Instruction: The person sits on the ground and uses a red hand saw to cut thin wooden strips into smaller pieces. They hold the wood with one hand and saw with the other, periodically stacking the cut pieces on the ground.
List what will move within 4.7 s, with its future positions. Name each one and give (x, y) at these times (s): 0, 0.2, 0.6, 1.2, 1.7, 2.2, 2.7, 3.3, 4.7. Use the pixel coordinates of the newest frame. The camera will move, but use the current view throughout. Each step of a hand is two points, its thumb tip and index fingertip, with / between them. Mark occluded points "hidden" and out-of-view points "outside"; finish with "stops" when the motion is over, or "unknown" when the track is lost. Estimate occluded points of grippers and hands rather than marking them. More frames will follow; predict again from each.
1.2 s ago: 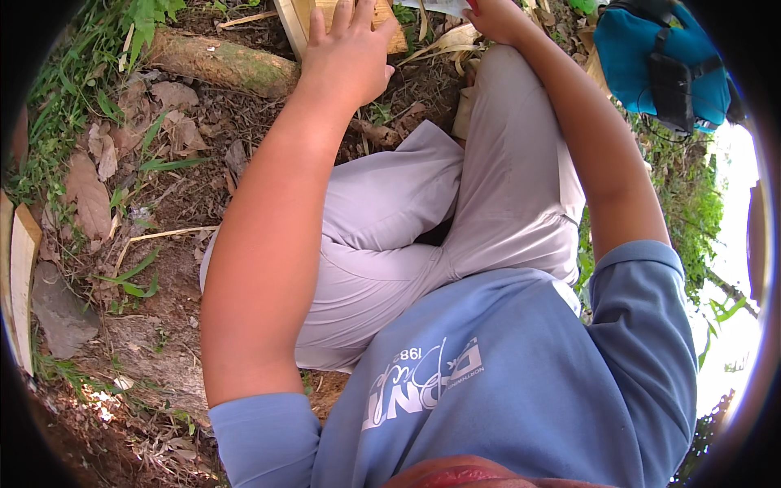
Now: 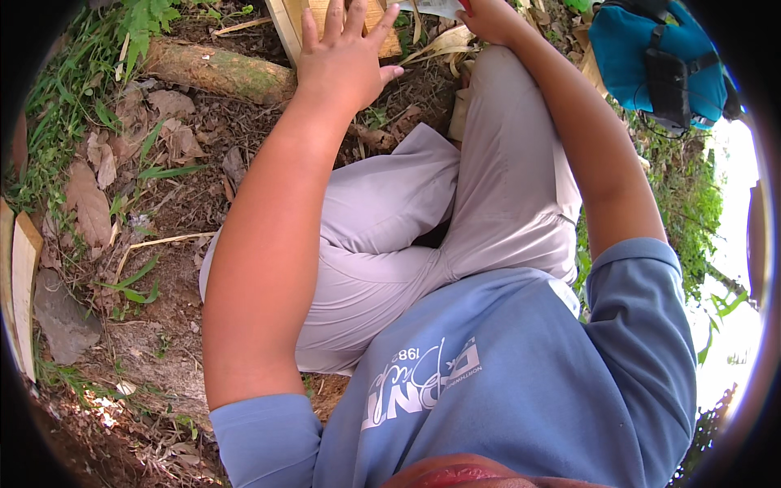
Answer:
hand saw with red handle and blue blade: (465, 5) (466, 6) (465, 4) outside outside outside outside hidden (204, 378)
left hand: (395, 64)/(384, 5) (384, 72)/(373, 19) (376, 71)/(355, 19) (377, 73)/(357, 19) (374, 56)/(363, 27) (236, 174)/(202, 163) (291, 459)/(285, 463) (292, 457)/(293, 456) (288, 453)/(289, 451)
right hand: (463, 11)/outside (462, 12)/outside (463, 12)/outside (464, 14)/outside (465, 16)/outside (459, 1)/outside outside unknown

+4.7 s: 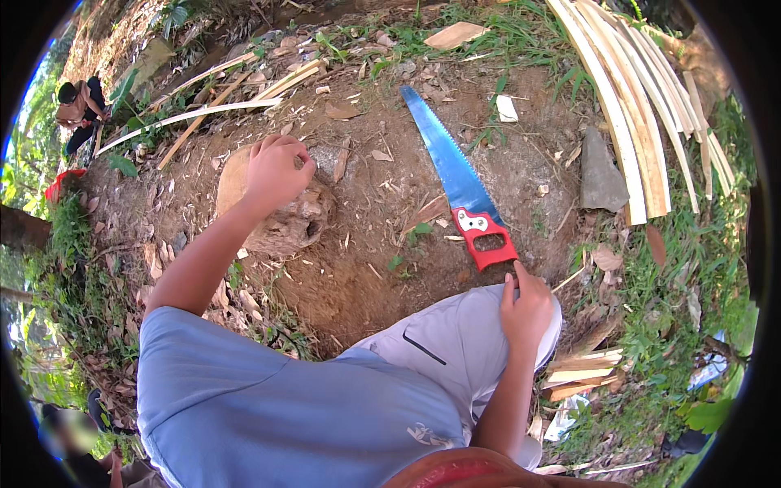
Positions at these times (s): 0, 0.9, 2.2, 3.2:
left hand: (308, 164)/(302, 164) (281, 65)/(279, 63) (280, 104)/(259, 108) (375, 30)/(368, 25)
right hand: (513, 279)/(519, 265) (521, 277)/(523, 271) (527, 274)/(532, 275) (513, 279)/(517, 278)

